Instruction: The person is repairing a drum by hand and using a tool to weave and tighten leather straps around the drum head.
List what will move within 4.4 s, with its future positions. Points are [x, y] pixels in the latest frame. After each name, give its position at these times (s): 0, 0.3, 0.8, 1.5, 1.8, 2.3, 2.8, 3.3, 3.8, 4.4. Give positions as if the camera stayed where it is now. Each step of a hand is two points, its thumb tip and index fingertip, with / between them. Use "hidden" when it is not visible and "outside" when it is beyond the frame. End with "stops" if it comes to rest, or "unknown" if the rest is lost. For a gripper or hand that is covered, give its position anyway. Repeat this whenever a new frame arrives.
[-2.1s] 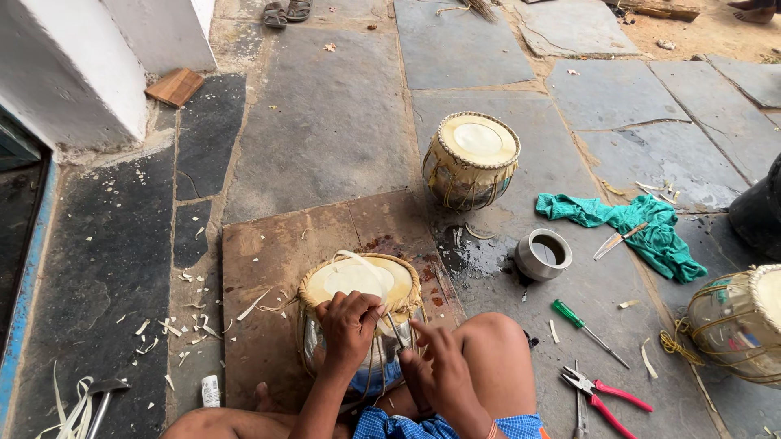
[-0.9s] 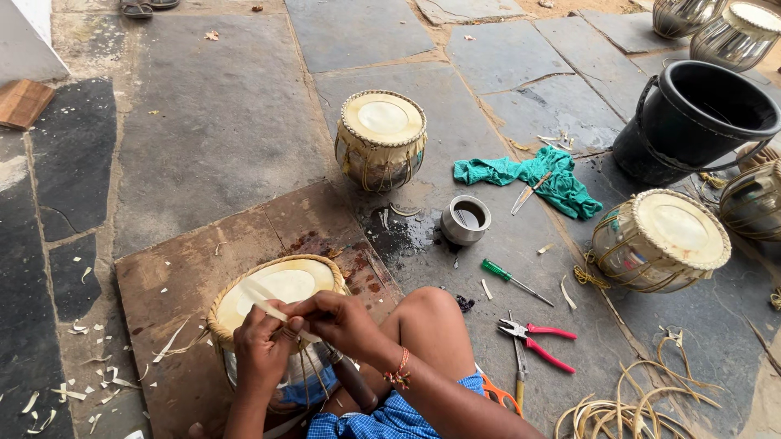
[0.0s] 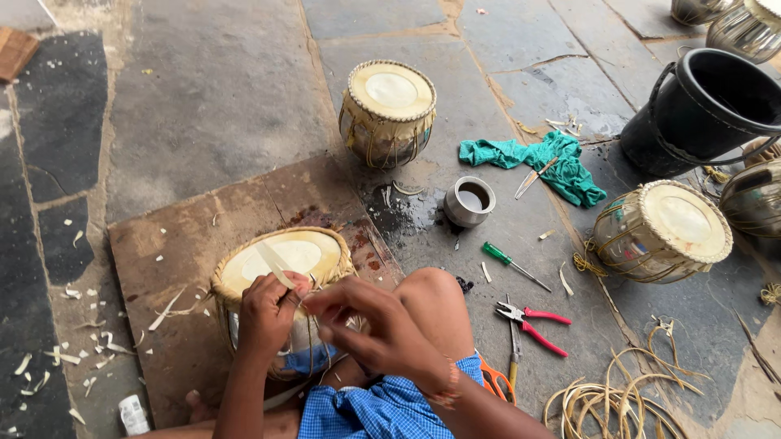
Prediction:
awl with dark wooden handle: [346, 332] [346, 332] [346, 332] [338, 332] [337, 330] [336, 332] [337, 331] [335, 356] [347, 344] [334, 420]
pale leather strap: [281, 271] [273, 273] [265, 263] [259, 253] [260, 253] [264, 247] [265, 244] [277, 258] [328, 357] [313, 325]
left hand: [305, 284]/[304, 282] [304, 285]/[299, 284] [300, 277]/[282, 290] [295, 269]/[280, 280] [301, 271]/[287, 281] [302, 271]/[289, 282] [303, 269]/[290, 285] [321, 279]/[307, 285] [300, 276]/[290, 273] [291, 304]/[285, 291]
right hand: [327, 334]/[320, 308] outside [340, 399]/[318, 365] [346, 369]/[344, 318] [343, 368]/[342, 317] [341, 368]/[341, 317] [341, 370]/[340, 317] [328, 364]/[329, 337] [358, 373]/[356, 345] [337, 405]/[323, 389]

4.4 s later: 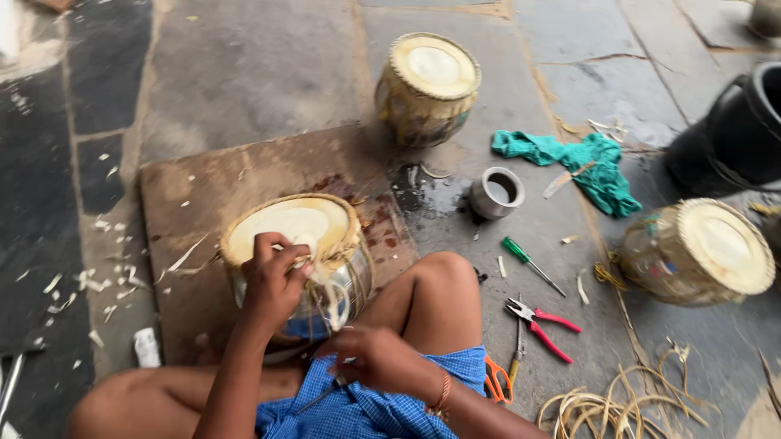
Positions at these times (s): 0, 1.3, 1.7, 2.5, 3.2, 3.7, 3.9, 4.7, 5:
metal tabla drum with braided rim: [297, 262] [298, 265] [295, 269] [296, 257] [323, 272] [329, 274] [329, 275] [322, 270] [307, 242]
awl with dark wooden handle: [336, 385] [352, 375] [352, 375] [352, 375] [409, 366] [506, 311] [567, 240] [559, 199] [476, 200]
pale leather strap: [327, 293] [339, 289] [325, 280] [352, 305] [343, 295] [332, 283] [325, 285] [358, 310] [346, 334]
left hand: [309, 270]/[304, 257] [320, 269]/[314, 265] [319, 271]/[313, 257] [317, 266]/[316, 257] [316, 258]/[306, 247] [316, 242]/[309, 231] [316, 243]/[315, 231] [334, 276]/[328, 266] [342, 312]/[338, 300]
right hand: [342, 370]/[330, 353] [357, 320]/[366, 310] [328, 287]/[342, 289] [354, 324]/[356, 327] [427, 390]/[415, 360] [528, 327]/[509, 314] [564, 254]/[574, 243] [554, 200]/[584, 182] [504, 180]/[519, 155]

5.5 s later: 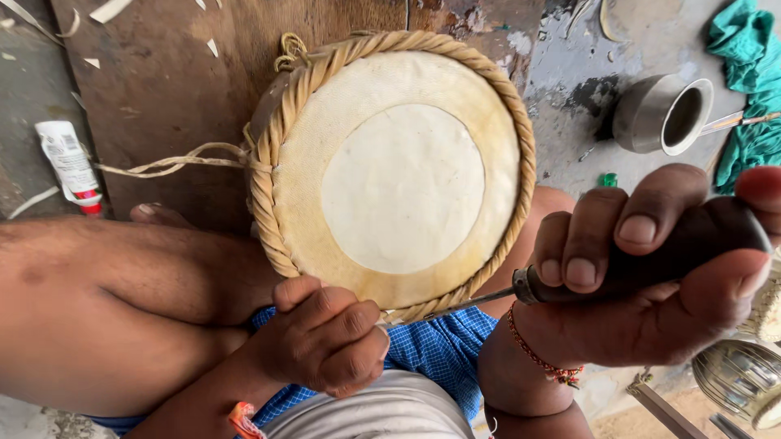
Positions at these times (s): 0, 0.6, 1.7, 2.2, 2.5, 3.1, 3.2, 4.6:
metal tabla drum with braided rim: [390, 177] [398, 214] [379, 310] [392, 294] [397, 316] stops
awl with dark wooden handle: [586, 271] [504, 355] [415, 411] [412, 369] stops
pale leather strap: [383, 323] hidden [361, 394] [351, 360] [349, 367] [327, 411] [326, 405] [321, 407]
left hand: [381, 337]/[377, 341] [390, 301]/[398, 303] [364, 327]/[363, 311] [345, 334]/[330, 333] [337, 341]/[322, 343] [332, 420]/[323, 421] [326, 438]/[320, 434] [350, 396]/[351, 387]
right hand: [762, 278]/[728, 205] [726, 307]/[670, 335] [495, 297]/[511, 216] [408, 349]/[437, 335] [410, 350]/[427, 348] outside outside [377, 420]/[389, 398]

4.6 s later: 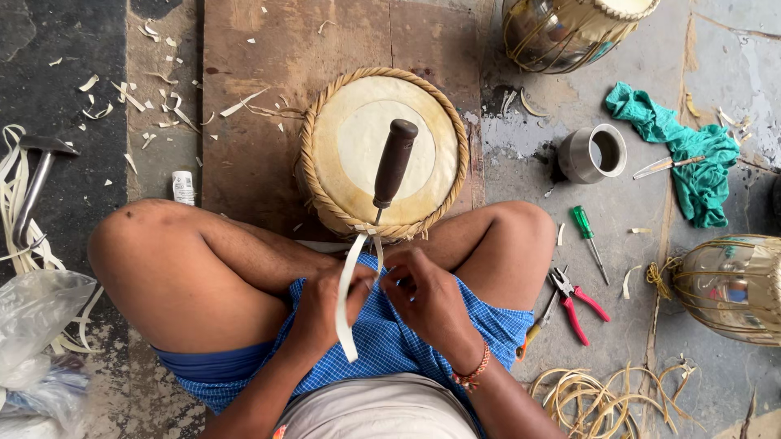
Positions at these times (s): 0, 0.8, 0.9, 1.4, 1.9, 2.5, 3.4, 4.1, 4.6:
metal tabla drum with braided rim: [383, 154] [383, 154] [383, 154] [383, 154] [384, 163] [364, 160] [398, 175] stops
awl with dark wooden handle: [392, 171] [392, 171] [392, 171] [392, 171] [390, 181] [398, 162] [496, 308] stops
pale leather strap: [350, 280] [354, 284] [355, 285] [352, 278] [359, 277] [375, 287] [383, 270] [406, 211] [425, 204]
left hand: [369, 279]/[370, 274] [364, 260]/[359, 258] [364, 261]/[359, 258] [366, 256]/[364, 251] [375, 258]/[368, 247] [388, 249]/[401, 237] [379, 249]/[383, 233] [380, 246]/[384, 229] [393, 250]/[391, 236]
right hand: [388, 284]/[393, 265] [399, 274]/[401, 263] [398, 274]/[400, 264] [395, 273]/[396, 263] [397, 155]/[408, 118] [427, 85]/[416, 64] [411, 252]/[415, 235] [404, 246]/[423, 219] [415, 214]/[426, 219]

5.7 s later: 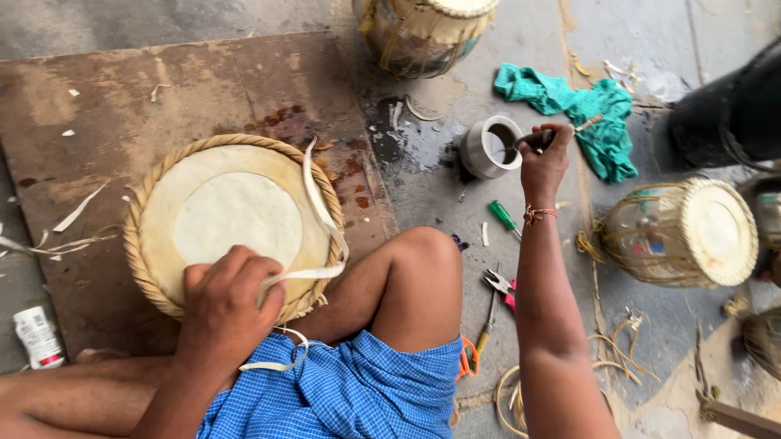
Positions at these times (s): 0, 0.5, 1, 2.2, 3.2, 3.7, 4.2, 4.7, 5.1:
metal tabla drum with braided rim: [234, 228] [237, 236] [239, 223] [230, 207] [243, 204] [244, 212] [245, 185] [250, 196] [254, 219]
awl with dark wooden handle: [530, 143] [464, 176] [347, 236] [304, 214] [253, 233] [226, 242] [267, 163] [266, 166] [247, 256]
pale leather strap: [330, 250] [207, 222] [243, 191] [243, 191] [243, 191] [243, 191] [268, 249] [244, 256] [192, 152]
left hand: [278, 281]/[276, 270] [183, 152]/[138, 143] [264, 299]/[259, 288] [249, 277]/[244, 279] [239, 283]/[244, 273] [240, 279]/[241, 271] [232, 192]/[229, 187] [226, 199]/[225, 189] [238, 265]/[239, 249]

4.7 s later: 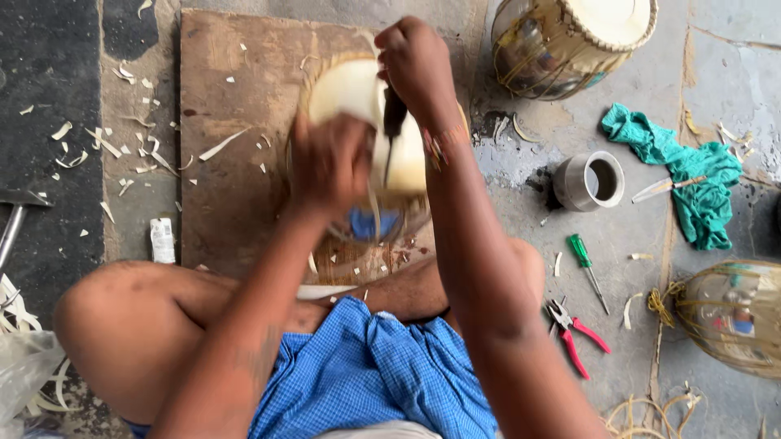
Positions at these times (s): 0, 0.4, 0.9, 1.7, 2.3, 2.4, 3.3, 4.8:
metal tabla drum with braided rim: [366, 149] [377, 168] [387, 178] [386, 177] [386, 177] [386, 177] [386, 177] [390, 172]
awl with dark wooden handle: [393, 122] [390, 190] [403, 183] [403, 183] [403, 183] [403, 183] [403, 183] [390, 153]
pale leather strap: [373, 195] [371, 79] [384, 136] [357, 316] [369, 299] [366, 300] [360, 289] [378, 302]
left hand: [366, 139]/[368, 129] [360, 204]/[363, 190] [367, 262]/[362, 238] [352, 262]/[354, 271] [387, 305]/[388, 292] [387, 304]/[386, 292] [360, 262]/[356, 264] [384, 265]/[394, 250]
right hand: [394, 31]/[385, 35] [446, 108]/[432, 140] [407, 272]/[418, 273] [360, 324]/[356, 326] [384, 316]/[381, 299] [384, 316]/[380, 300] [425, 284]/[426, 270] [380, 148]/[433, 93]

